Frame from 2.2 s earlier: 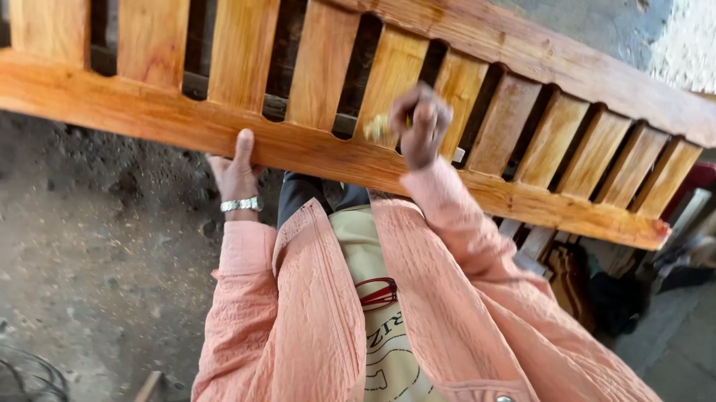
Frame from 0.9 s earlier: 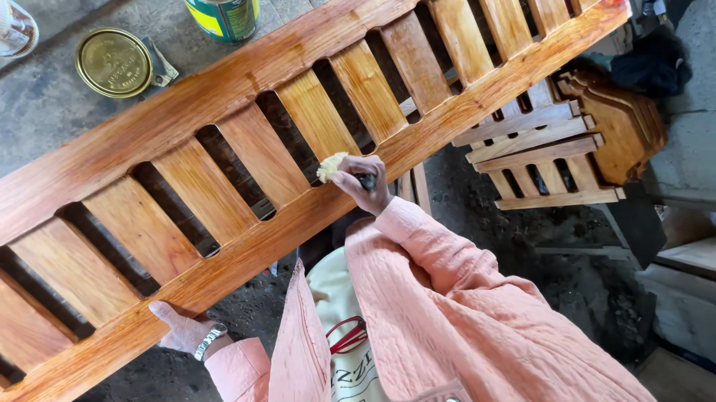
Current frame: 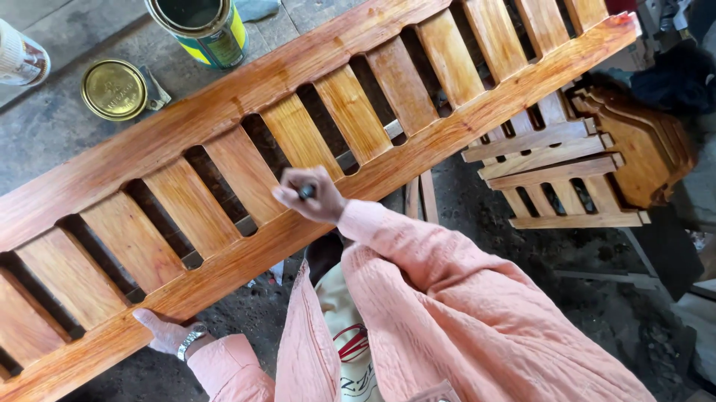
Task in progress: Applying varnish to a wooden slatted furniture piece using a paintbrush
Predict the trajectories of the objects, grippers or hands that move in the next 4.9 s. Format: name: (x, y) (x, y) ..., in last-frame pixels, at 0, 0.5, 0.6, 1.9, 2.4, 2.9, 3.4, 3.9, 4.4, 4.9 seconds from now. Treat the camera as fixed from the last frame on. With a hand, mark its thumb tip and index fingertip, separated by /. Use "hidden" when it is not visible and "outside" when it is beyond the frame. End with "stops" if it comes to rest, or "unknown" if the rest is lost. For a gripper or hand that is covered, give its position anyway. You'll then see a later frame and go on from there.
yellow and black handled paintbrush: (298, 192) (291, 153) (325, 192) (335, 165) (332, 84) (382, 140) (391, 113) (317, 42) (267, 89) (251, 100)
left hand: (137, 309)/(141, 328) (136, 310)/(145, 329) (135, 309)/(145, 328) (147, 301)/(164, 326) (167, 296)/(183, 324) (163, 297)/(176, 317) (162, 295)/(174, 312) (167, 295)/(173, 309) (167, 294)/(174, 309) (169, 293)/(180, 309)
right hand: (274, 187)/(286, 198) (264, 148)/(273, 162) (302, 194)/(318, 207) (319, 163)/(333, 176) (315, 64)/(321, 78) (374, 120)/(378, 139) (381, 71)/(389, 94) (320, 19)/(347, 13) (254, 68)/(255, 76) (233, 78)/(256, 101)

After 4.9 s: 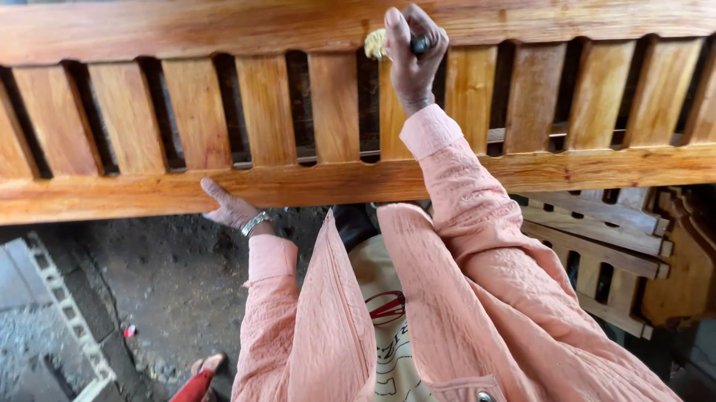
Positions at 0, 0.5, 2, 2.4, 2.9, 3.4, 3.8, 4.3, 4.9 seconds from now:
yellow and black handled paintbrush: (396, 44) (369, 49) (494, 0) (344, 118) (318, 71) (312, 144) (279, 87) (299, 75) (267, 75)
left hand: (205, 183)/(204, 200) (203, 184)/(201, 199) (209, 183)/(206, 211) (206, 175)/(199, 198) (160, 192)/(154, 210) (82, 193)/(99, 204) (88, 187)/(102, 201) (96, 188)/(105, 199) (95, 185)/(105, 195)
right hand: (395, 11)/(399, 47) (356, 13)/(370, 50) outside (320, 125)/(337, 137) (304, 22)/(320, 45) (311, 122)/(320, 142) (267, 77)/(282, 102) (287, 40)/(301, 58) (242, 46)/(264, 63)

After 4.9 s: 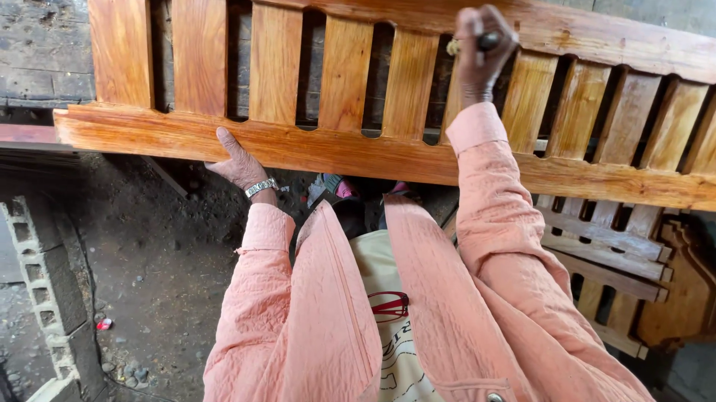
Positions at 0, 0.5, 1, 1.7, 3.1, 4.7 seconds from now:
yellow and black handled paintbrush: (470, 45) (472, 137) (496, 135) (508, 122) (612, 148) outside
left hand: (220, 132)/(209, 147) (226, 132)/(212, 150) (228, 130)/(212, 150) (280, 139)/(261, 149) (370, 136)/(342, 157) (360, 151)/(328, 170)
right hand: (467, 13)/(463, 35) (473, 127)/(467, 144) (514, 115)/(496, 141) (519, 100)/(505, 116) (622, 128)/(607, 149) outside

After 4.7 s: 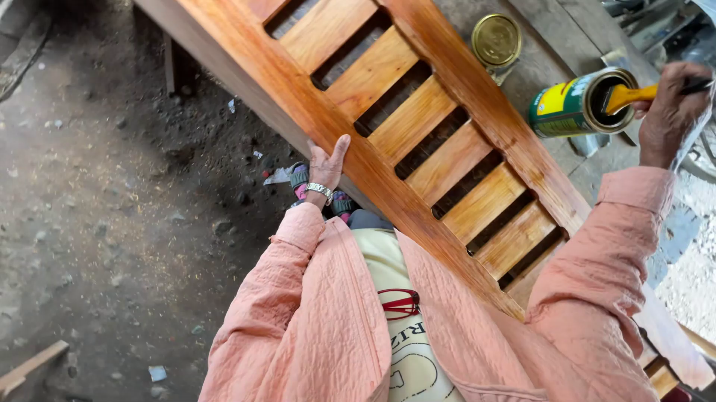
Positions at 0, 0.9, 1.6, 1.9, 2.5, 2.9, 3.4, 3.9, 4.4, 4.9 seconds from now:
yellow and black handled paintbrush: (647, 94) (621, 80) (463, 81) (451, 93) (463, 81) (424, 118) (409, 153) (416, 137) (448, 95) (465, 68)
left hand: (346, 137)/(309, 141) (345, 135)/(307, 138) (344, 136)/(320, 135) (343, 137)/(314, 134) (346, 135)/(326, 137) (347, 137)/(328, 138) (347, 136)/(327, 136) (346, 129)/(322, 127) (274, 77)/(265, 76) (247, 45)/(239, 47)
right hand: (680, 64)/(672, 69) (672, 54)/(634, 58) (487, 56)/(484, 64) (449, 85)/(453, 86) (459, 74)/(462, 75) (420, 112)/(424, 112) (409, 143)/(414, 146) (410, 132)/(415, 137) (440, 90)/(442, 96) (463, 55)/(468, 62)

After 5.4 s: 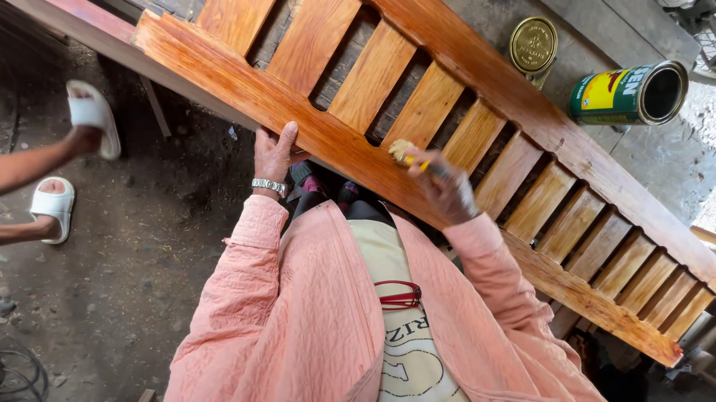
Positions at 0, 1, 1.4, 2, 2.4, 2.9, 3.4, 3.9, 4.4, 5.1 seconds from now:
yellow and black handled paintbrush: (417, 162) (508, 126) (502, 104) (509, 102) (475, 87) (447, 109) (453, 103) (455, 86) (429, 180) (403, 152)
left hand: (295, 121)/(277, 116) (297, 126)/(287, 132) (294, 118)/(276, 124) (304, 124)/(294, 131) (301, 139)/(300, 150) (290, 130)/(278, 124) (291, 130)/(280, 129) (292, 131)/(276, 135) stops
right hand: (411, 161)/(413, 158) (510, 117)/(520, 120) (500, 102)/(509, 111) (516, 109)/(519, 107) (484, 86)/(485, 83) (448, 99)/(450, 100) (452, 100)/(453, 97) (462, 75)/(458, 77) (421, 182)/(421, 176) (403, 141)/(393, 141)

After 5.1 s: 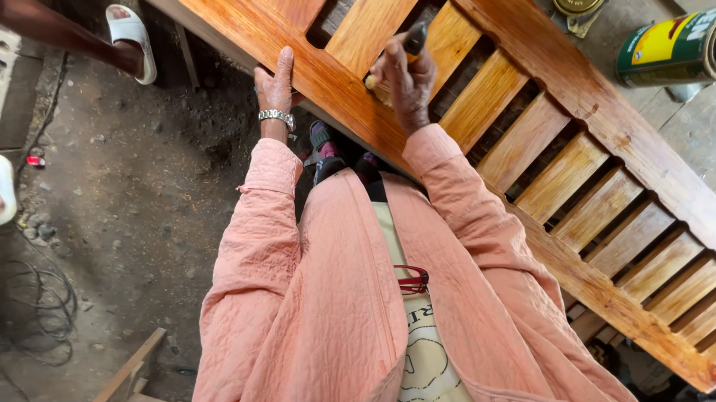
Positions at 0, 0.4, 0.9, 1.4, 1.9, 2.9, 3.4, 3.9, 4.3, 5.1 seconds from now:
yellow and black handled paintbrush: (396, 66) (442, 85) (447, 83) (467, 34) (457, 24) outside outside outside outside hidden
left hand: (288, 48)/(277, 66) (286, 46)/(277, 63) (250, 12)/(186, 7) outside outside outside outside outside outside outside
right hand: (394, 49)/(387, 55) (445, 67)/(438, 79) (457, 54)/(447, 70) (481, 6)/(476, 15) outside outside outside/(523, 2) outside outside unknown

